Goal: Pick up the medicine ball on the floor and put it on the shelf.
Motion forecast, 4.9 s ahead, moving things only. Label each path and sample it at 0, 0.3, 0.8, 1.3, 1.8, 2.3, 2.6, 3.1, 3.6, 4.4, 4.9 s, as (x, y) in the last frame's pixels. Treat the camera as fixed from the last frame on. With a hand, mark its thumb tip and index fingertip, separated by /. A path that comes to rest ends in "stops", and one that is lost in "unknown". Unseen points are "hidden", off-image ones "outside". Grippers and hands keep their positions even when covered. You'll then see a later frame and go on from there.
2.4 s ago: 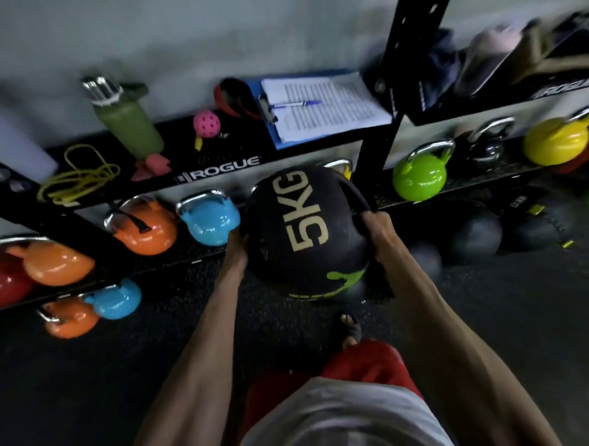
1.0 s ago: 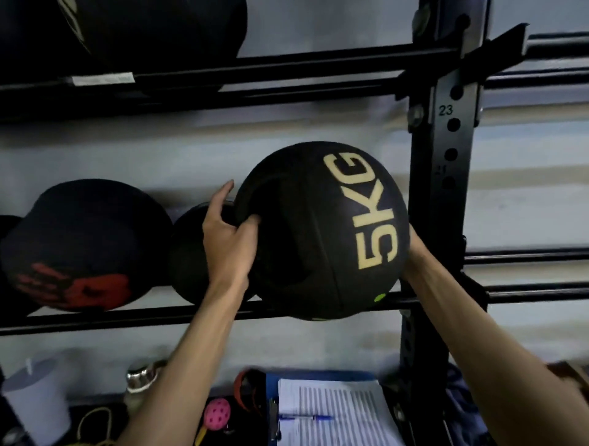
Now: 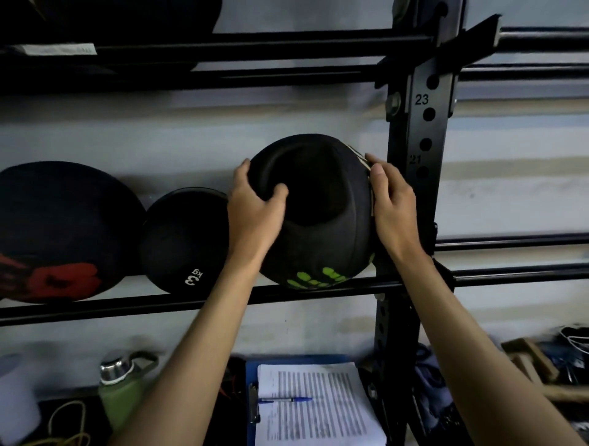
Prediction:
left hand: (278, 182)/(249, 157) (305, 167)/(281, 152) (308, 207)/(286, 181) outside/(292, 437) outside outside outside outside outside outside outside/(443, 436)
right hand: (377, 168)/(366, 157) (367, 179)/(363, 167) (366, 205)/(370, 187) outside/(352, 438) outside outside outside outside outside outside outside

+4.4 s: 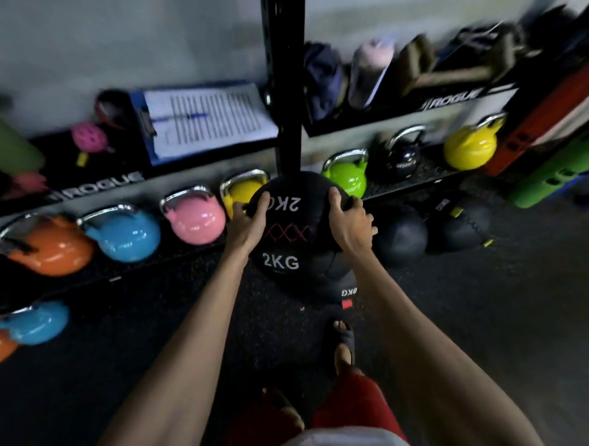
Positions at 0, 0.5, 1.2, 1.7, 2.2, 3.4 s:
small black 2KG medicine ball with red lacing: (297, 230) (349, 90) outside outside outside hidden
left hand: (266, 193)/(254, 204) outside/(280, 24) unknown
right hand: (335, 188)/(349, 201) (454, 0)/(445, 45) outside outside outside (385, 218)/(378, 219)

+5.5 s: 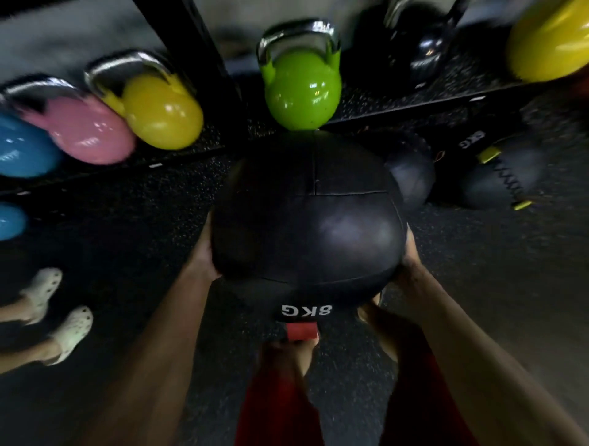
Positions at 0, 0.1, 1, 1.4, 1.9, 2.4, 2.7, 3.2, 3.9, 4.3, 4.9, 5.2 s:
left hand: (210, 208)/(239, 219) (199, 203)/(231, 213) unknown
right hand: (401, 219)/(380, 219) (428, 211)/(398, 214) unknown

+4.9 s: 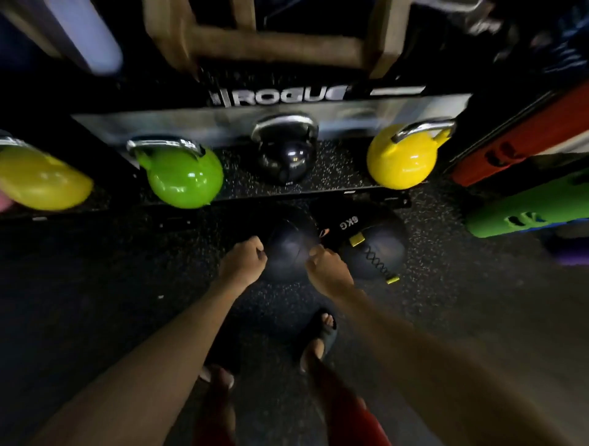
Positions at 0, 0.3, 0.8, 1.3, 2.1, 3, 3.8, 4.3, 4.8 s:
black medicine ball with orange tabs: (283, 244) (283, 244) (287, 245) (287, 277) (302, 294) (486, 233) hidden hidden hidden
left hand: (261, 252)/(262, 250) (272, 251)/(265, 247) (278, 239)/(260, 231) (252, 256)/(247, 257) (246, 253)/(250, 260) unknown
right hand: (311, 258)/(311, 256) (317, 263)/(319, 263) (328, 250)/(321, 260) (327, 280)/(316, 284) (368, 291)/(360, 298) unknown

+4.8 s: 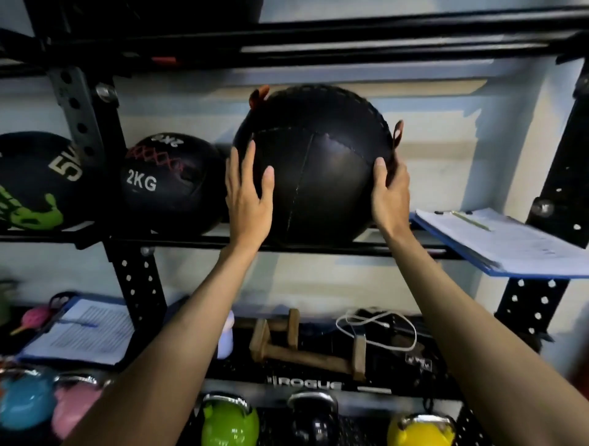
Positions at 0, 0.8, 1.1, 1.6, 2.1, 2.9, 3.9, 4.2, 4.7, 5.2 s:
black medicine ball with orange tabs: (315, 166) hidden hidden hidden hidden hidden hidden (361, 62) stops
left hand: (269, 171)/(251, 145) outside outside outside outside outside outside outside/(265, 445) (177, 273)/(273, 240) outside
right hand: (379, 161)/(392, 148) outside outside outside outside outside outside outside unknown

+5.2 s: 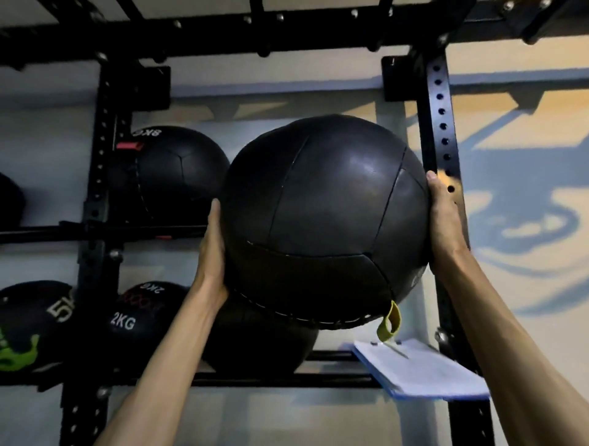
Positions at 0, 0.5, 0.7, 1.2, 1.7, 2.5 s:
black 6KG medicine ball with yellow tabs: (325, 222) (302, 160) (293, 160) (288, 166) (285, 161) (285, 175)
left hand: (221, 197)/(248, 202) (212, 126)/(229, 137) (210, 132)/(224, 139) (229, 144)/(224, 126) (239, 115)/(238, 112) (272, 172)/(266, 149)
right hand: (427, 173)/(401, 183) (386, 127)/(359, 138) (365, 129)/(347, 142) (362, 132)/(355, 131) (318, 149)/(329, 126) (308, 177)/(317, 158)

